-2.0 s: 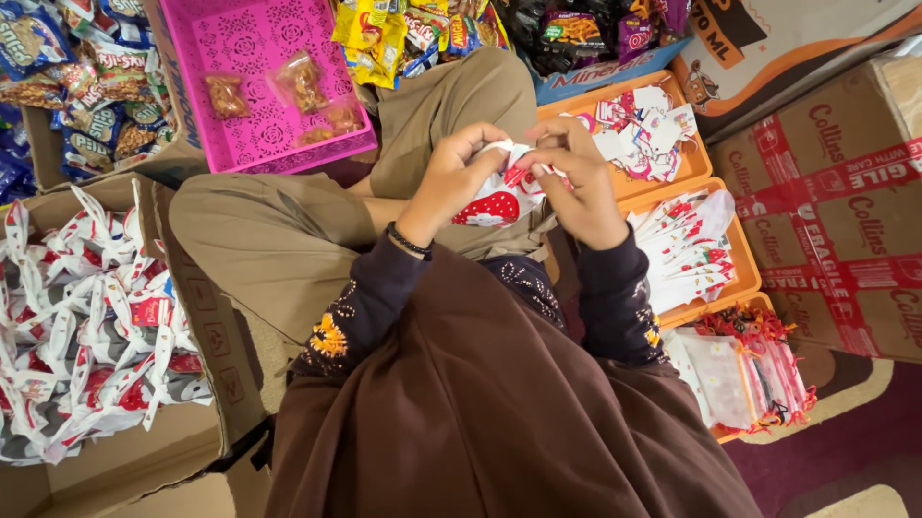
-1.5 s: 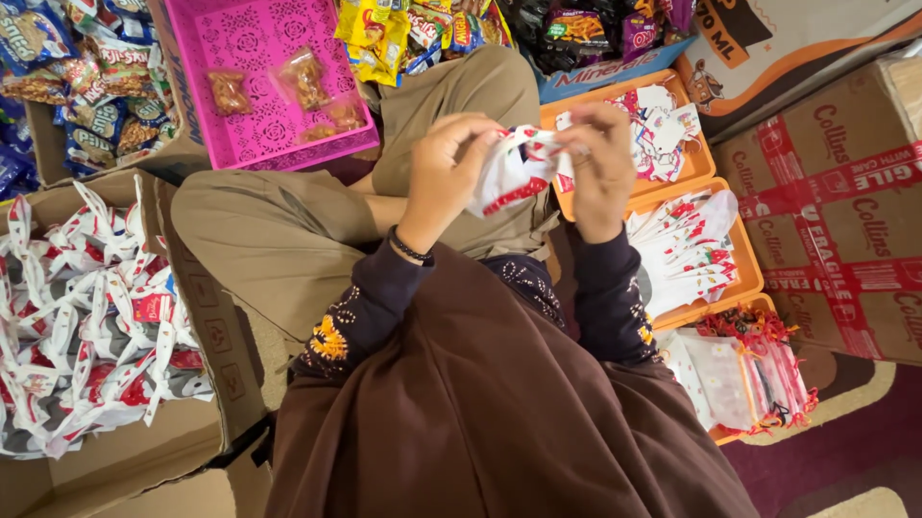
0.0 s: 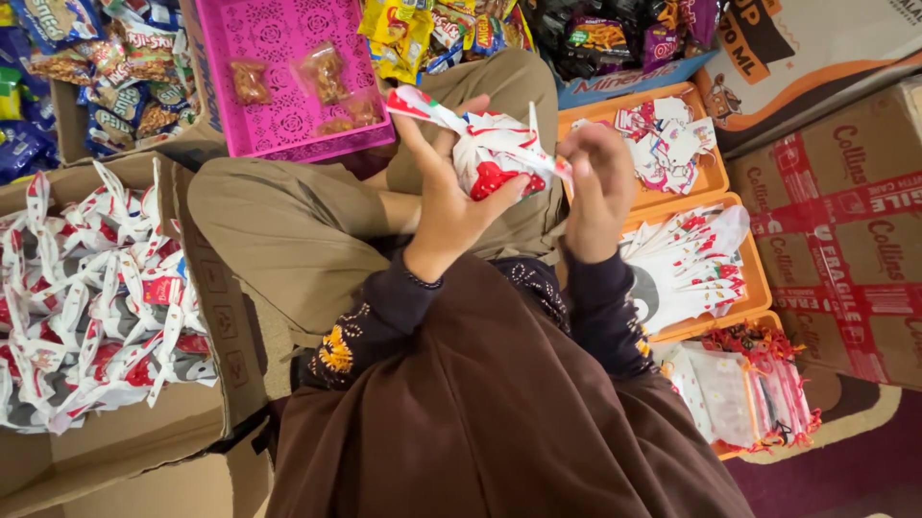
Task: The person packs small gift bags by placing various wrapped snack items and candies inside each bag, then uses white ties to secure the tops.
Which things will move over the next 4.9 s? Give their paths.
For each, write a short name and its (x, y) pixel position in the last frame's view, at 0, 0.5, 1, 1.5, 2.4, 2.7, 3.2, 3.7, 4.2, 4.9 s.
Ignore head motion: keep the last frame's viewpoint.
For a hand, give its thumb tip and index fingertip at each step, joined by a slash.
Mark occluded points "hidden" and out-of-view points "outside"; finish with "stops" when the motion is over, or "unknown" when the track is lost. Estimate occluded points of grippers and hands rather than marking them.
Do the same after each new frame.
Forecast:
white strawberry-print gift bag: (497, 157) (483, 166) (490, 160) (438, 162) (163, 379) (174, 367) (179, 356) stops
white penguin-print gift bag: (660, 285) (660, 285) (660, 285) (660, 285) (660, 285) (660, 285) (660, 285) (660, 285) (660, 285) (639, 280)
left hand: (521, 185)/(400, 103) (510, 196)/(446, 90) (512, 196)/(468, 98) (469, 188)/(405, 101) (156, 366)/(114, 392) (205, 361)/(176, 366) (261, 237)/(208, 232) (378, 184)/(363, 180) (378, 188)/(369, 182) (380, 185)/(370, 182)
right hand: (578, 164)/(580, 135) (596, 142)/(597, 136) (525, 204)/(545, 162) (470, 207)/(476, 178) (459, 157)/(461, 133) (461, 162)/(461, 139) (484, 167)/(484, 140) (505, 187)/(511, 156) (658, 243)/(670, 236) (683, 267)/(685, 267)

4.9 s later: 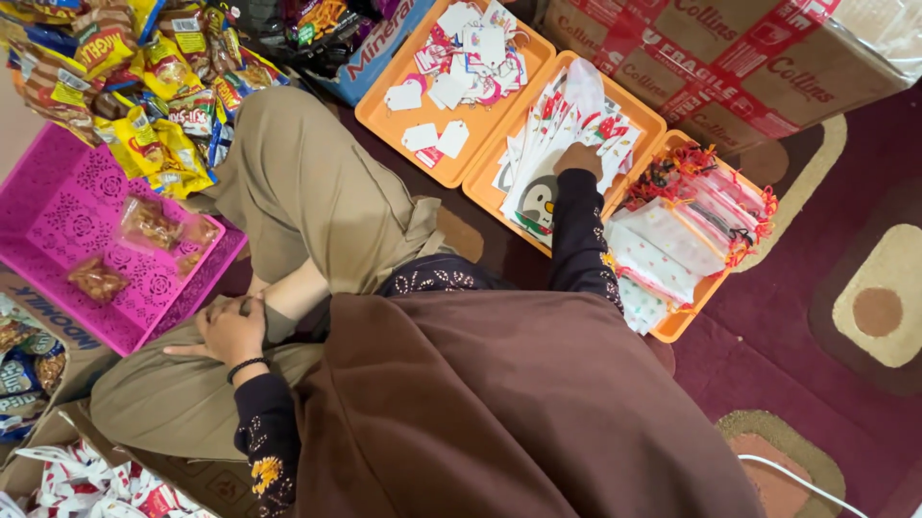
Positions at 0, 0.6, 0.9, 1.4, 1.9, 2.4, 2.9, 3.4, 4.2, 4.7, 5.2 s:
white penguin-print gift bag: (545, 196) (541, 178) (522, 143) (185, 270) outside outside outside outside outside outside outside
clear packet of brown snacks: (189, 263) (189, 263) (189, 263) (189, 263) (189, 263) (189, 263) (167, 267) (70, 244) (75, 245) (55, 250) (43, 258)
left hand: (252, 297)/(245, 299) (250, 296)/(243, 296) (238, 305)/(228, 296) (256, 276)/(234, 246) (118, 326)/(124, 330) (18, 404)/outside (12, 406)/outside outside (31, 308)/outside outside (7, 303)/outside
right hand: (571, 159)/(575, 156) (558, 151)/(573, 147) (546, 123)/(551, 122) (328, 230)/(293, 218) (122, 314)/(99, 297) (63, 265)/(47, 269) (137, 264)/(148, 258) outside (43, 272)/outside (14, 302)/(5, 303) (9, 283)/outside

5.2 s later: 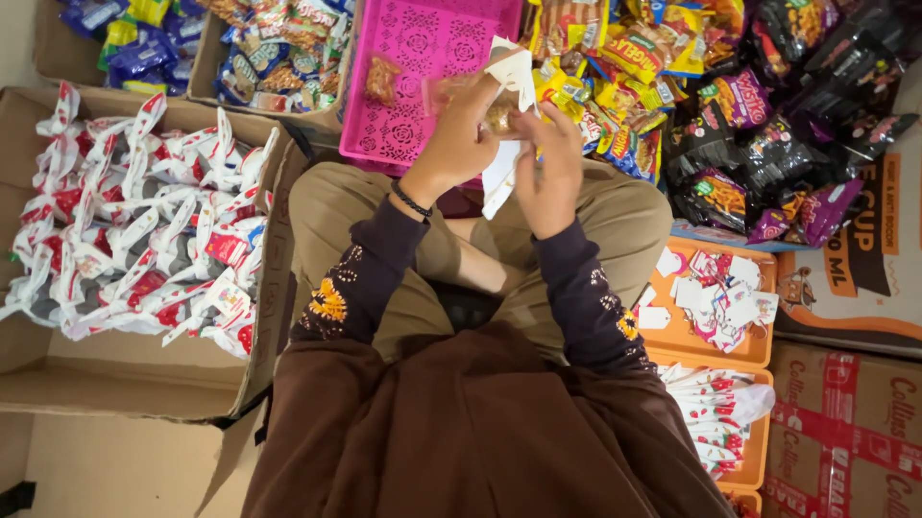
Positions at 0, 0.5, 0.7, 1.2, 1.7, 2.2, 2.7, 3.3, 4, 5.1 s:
white penguin-print gift bag: (510, 108) (472, 156) (468, 150) (474, 111) (478, 104) (458, 110) (441, 108) (410, 109) (391, 140) (452, 108)
clear packet of brown snacks: (500, 117) (470, 159) (463, 167) (460, 129) (459, 124) (435, 129) hidden hidden hidden hidden
green Pilus snack packet: hidden hidden hidden hidden (333, 55) (400, 46) (414, 124) (372, 138) (371, 153) (430, 122)
left hand: (483, 133)/(514, 63) (456, 163)/(481, 128) (439, 137)/(460, 125) (347, 92)/(342, 97) (333, 60)/(327, 57) (394, 73)/(350, 22) (429, 141)/(408, 94) (405, 142)/(358, 113) (402, 154)/(360, 130) (219, 42)/(219, 42)
right hand: (528, 152)/(522, 116) (487, 130)/(484, 112) (486, 106)/(491, 137) (509, 72)/(503, 102) (508, 64)/(500, 91) (480, 68)/(472, 99) (431, 93)/(430, 116) (395, 139)/(404, 168) (388, 137)/(384, 159) (481, 82)/(470, 91)

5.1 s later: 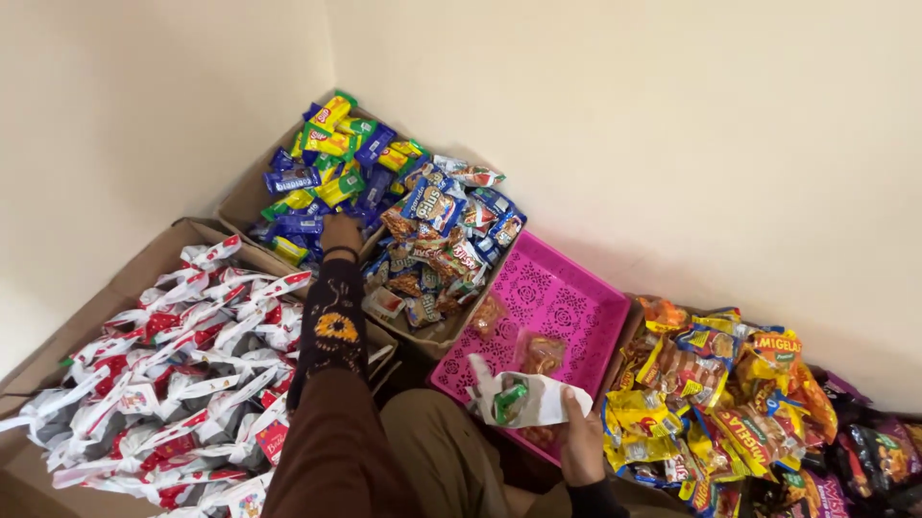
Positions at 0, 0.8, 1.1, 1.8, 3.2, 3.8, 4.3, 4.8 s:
white penguin-print gift bag: (534, 400) (546, 449) outside outside outside outside outside outside
green Pilus snack packet: (509, 400) (523, 450) outside hidden outside outside outside outside
blue candy packet: hidden (465, 422) outside outside hidden outside hidden hidden
left hand: (358, 227)/(357, 225) (469, 412)/(435, 358) outside outside outside outside outside outside
right hand: (572, 396)/(558, 393) (585, 443)/(578, 434) outside/(616, 511) outside outside outside outside outside

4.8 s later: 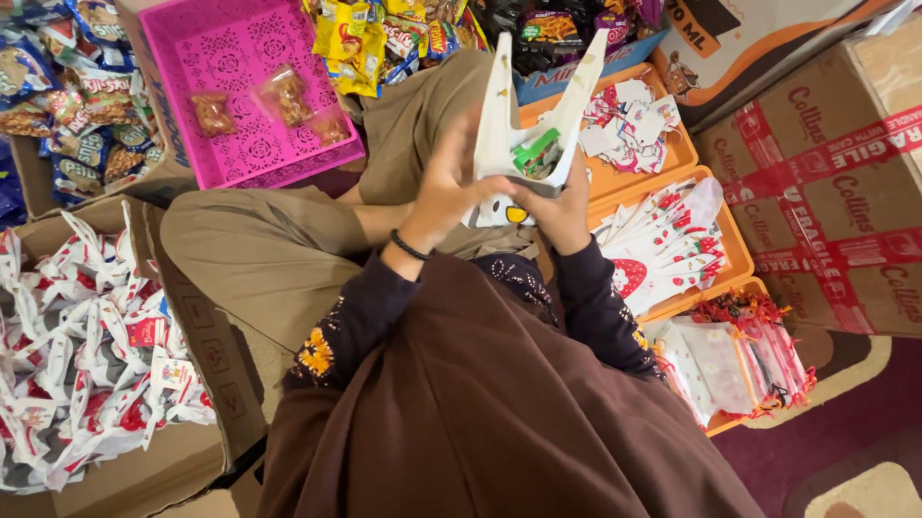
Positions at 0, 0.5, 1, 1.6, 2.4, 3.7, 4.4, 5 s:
white penguin-print gift bag: (521, 171) (508, 196) (514, 201) (500, 194) (458, 186) (412, 181) (419, 182) (438, 187)
green Pilus snack packet: (536, 151) (503, 168) (507, 171) (512, 174) (463, 167) (409, 153) (420, 153) (446, 165)
white and pink gift tag: hidden hidden hidden hidden (590, 139) (477, 142) (479, 146) (528, 110)
left hand: (522, 186)/(491, 107) (499, 184)/(492, 170) (507, 163)/(507, 191) (473, 164)/(482, 159) (418, 165)/(426, 154) (361, 157)/(370, 143) (376, 162)/(388, 148) (406, 168)/(419, 158)
right hand: (499, 192)/(545, 140) (544, 151)/(541, 148) (584, 151)/(564, 150) (627, 134)/(608, 128) (588, 142)/(590, 143) (467, 152)/(473, 148) (479, 147)/(481, 144) (541, 91)/(537, 90)

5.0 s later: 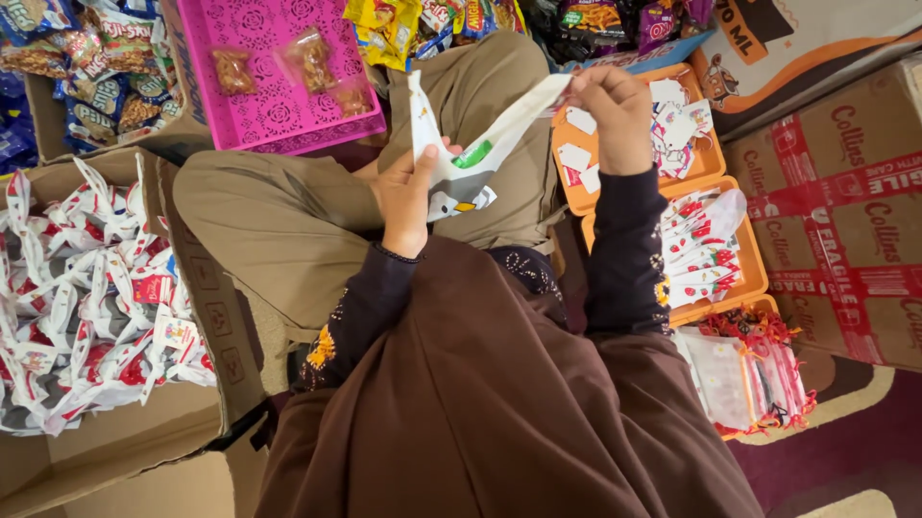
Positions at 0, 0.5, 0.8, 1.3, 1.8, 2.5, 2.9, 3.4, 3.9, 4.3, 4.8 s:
white penguin-print gift bag: (462, 176) (461, 174) (469, 185) (474, 184) (474, 186) (488, 191) (506, 185) (526, 174) (549, 178) (543, 177) (537, 197)
green Pilus snack packet: (473, 154) (467, 156) (480, 168) (484, 167) (482, 168) (498, 168) (513, 162) (518, 155) (535, 157) (548, 159) (549, 187)
white and pink gift tag: (565, 104) (577, 135) (572, 140) (575, 136) (589, 151) (556, 168) (566, 176) (568, 179) (569, 194) (587, 185) (581, 207)
left hand: (431, 153)/(446, 144) (424, 153)/(440, 146) (439, 162)/(453, 151) (445, 161)/(459, 151) (442, 162)/(456, 153) (451, 156)/(467, 149) (486, 133)/(498, 130) (514, 131)/(520, 114) (549, 165)/(539, 153) (511, 142)/(534, 141) (546, 160)/(551, 175)
right hand: (580, 85)/(576, 83) (600, 98)/(603, 97) (611, 105)/(605, 105) (612, 108)/(608, 107) (609, 106)/(609, 107) (553, 136)/(564, 115) (573, 130)/(577, 126) (577, 109)/(568, 115) (577, 114)/(576, 118) (621, 99)/(612, 101) (549, 158)/(555, 109)

